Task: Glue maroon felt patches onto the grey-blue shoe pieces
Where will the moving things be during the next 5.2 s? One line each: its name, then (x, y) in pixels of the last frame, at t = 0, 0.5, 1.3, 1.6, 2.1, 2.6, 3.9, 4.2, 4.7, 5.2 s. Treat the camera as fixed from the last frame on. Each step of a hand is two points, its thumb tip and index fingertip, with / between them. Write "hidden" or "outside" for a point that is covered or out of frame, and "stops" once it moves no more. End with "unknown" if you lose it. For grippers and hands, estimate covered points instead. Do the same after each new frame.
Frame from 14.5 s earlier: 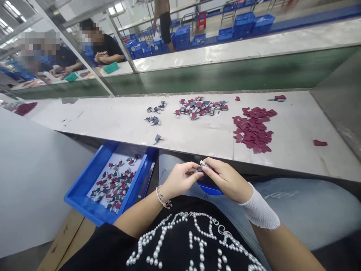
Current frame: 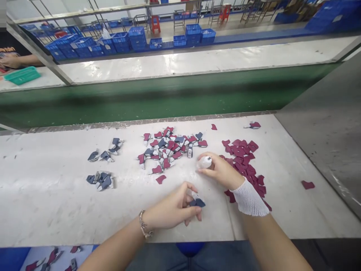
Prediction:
grey-blue shoe piece: (197, 202) (191, 191) (188, 181) (190, 179) (194, 183) stops
clear plastic glue bottle: (205, 163) (224, 161) (221, 173) (224, 176) (223, 178) stops
left hand: (201, 207)/(198, 198) (192, 187)/(185, 185) (193, 190)/(194, 175) (190, 187)/(191, 174) (194, 190)/(194, 176) stops
right hand: (200, 168)/(201, 160) (226, 165)/(218, 158) (219, 187)/(213, 172) (216, 187)/(220, 174) (213, 186)/(218, 176) (212, 186)/(218, 178) (210, 186)/(216, 180) (210, 187)/(214, 180) (213, 189)/(220, 180) (212, 188)/(216, 179)

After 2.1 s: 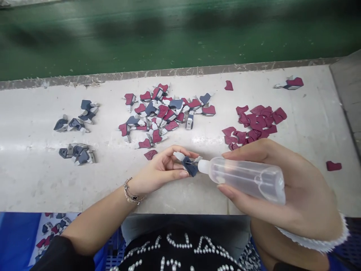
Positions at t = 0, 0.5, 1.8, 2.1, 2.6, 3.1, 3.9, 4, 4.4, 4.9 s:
grey-blue shoe piece: (190, 165) (189, 166) (190, 163) (190, 163) (189, 162) (188, 162) (187, 158) (187, 158) (187, 158) (189, 161)
clear plastic glue bottle: (244, 177) (239, 177) (238, 176) (237, 177) (245, 180) (240, 178) (247, 183) (247, 182) (249, 177) (251, 175)
left hand: (189, 174)/(190, 157) (189, 176)/(191, 158) (190, 172)/(193, 156) (190, 172)/(192, 157) (188, 171)/(191, 154) (188, 172)/(192, 154) (185, 167)/(188, 149) (185, 167)/(188, 149) (185, 167)/(188, 149) (186, 168)/(192, 150)
right hand: (220, 180)/(231, 167) (218, 179)/(230, 170) (214, 180)/(226, 172) (214, 181)/(223, 173) (219, 186)/(233, 174) (218, 185)/(226, 171) (224, 193)/(233, 178) (223, 193)/(232, 178) (226, 183)/(235, 173) (227, 181)/(237, 171)

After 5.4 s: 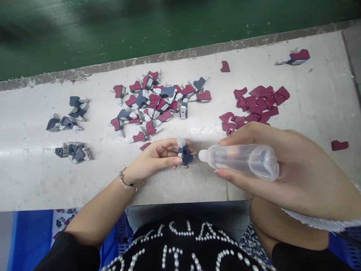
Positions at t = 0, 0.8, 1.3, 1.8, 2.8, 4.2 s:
grey-blue shoe piece: (184, 153) (186, 155) (175, 164) (192, 231) (161, 183) (172, 178)
clear plastic glue bottle: (241, 160) (271, 153) (210, 127) (190, 138) stops
maroon felt patch: (145, 147) (145, 147) (145, 147) (145, 147) (157, 157) (176, 180)
left hand: (184, 161)/(192, 145) (183, 162)/(191, 146) (172, 173)/(176, 154) (188, 251)/(192, 218) (160, 188)/(161, 180) (176, 182)/(172, 174)
right hand: (218, 168)/(229, 157) (239, 162)/(247, 144) (202, 143)/(204, 122) (206, 155)/(218, 139) (149, 165)/(156, 157) (180, 181)/(186, 180)

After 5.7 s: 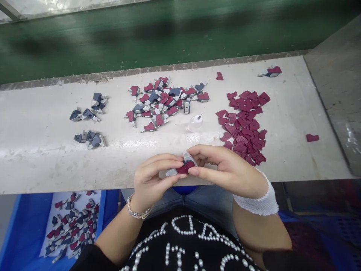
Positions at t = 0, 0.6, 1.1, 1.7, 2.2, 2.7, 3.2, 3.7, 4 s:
grey-blue shoe piece: (184, 166) (189, 164) (188, 164) (190, 164) (183, 165) (185, 167) (183, 168) (188, 179) (188, 180)
left hand: (184, 175)/(183, 164) (186, 178)/(189, 167) (185, 176)/(188, 167) (187, 177)/(191, 165) (184, 174)/(183, 162) (184, 179)/(179, 161) (181, 173)/(181, 166) (187, 187)/(187, 182) (185, 188)/(185, 185)
right hand: (188, 170)/(184, 163) (192, 162)/(187, 167) (190, 160)/(187, 167) (187, 159)/(192, 169) (186, 154)/(187, 167) (189, 171)/(180, 164) (186, 172)/(175, 166) (190, 185)/(184, 181) (189, 189)/(181, 182)

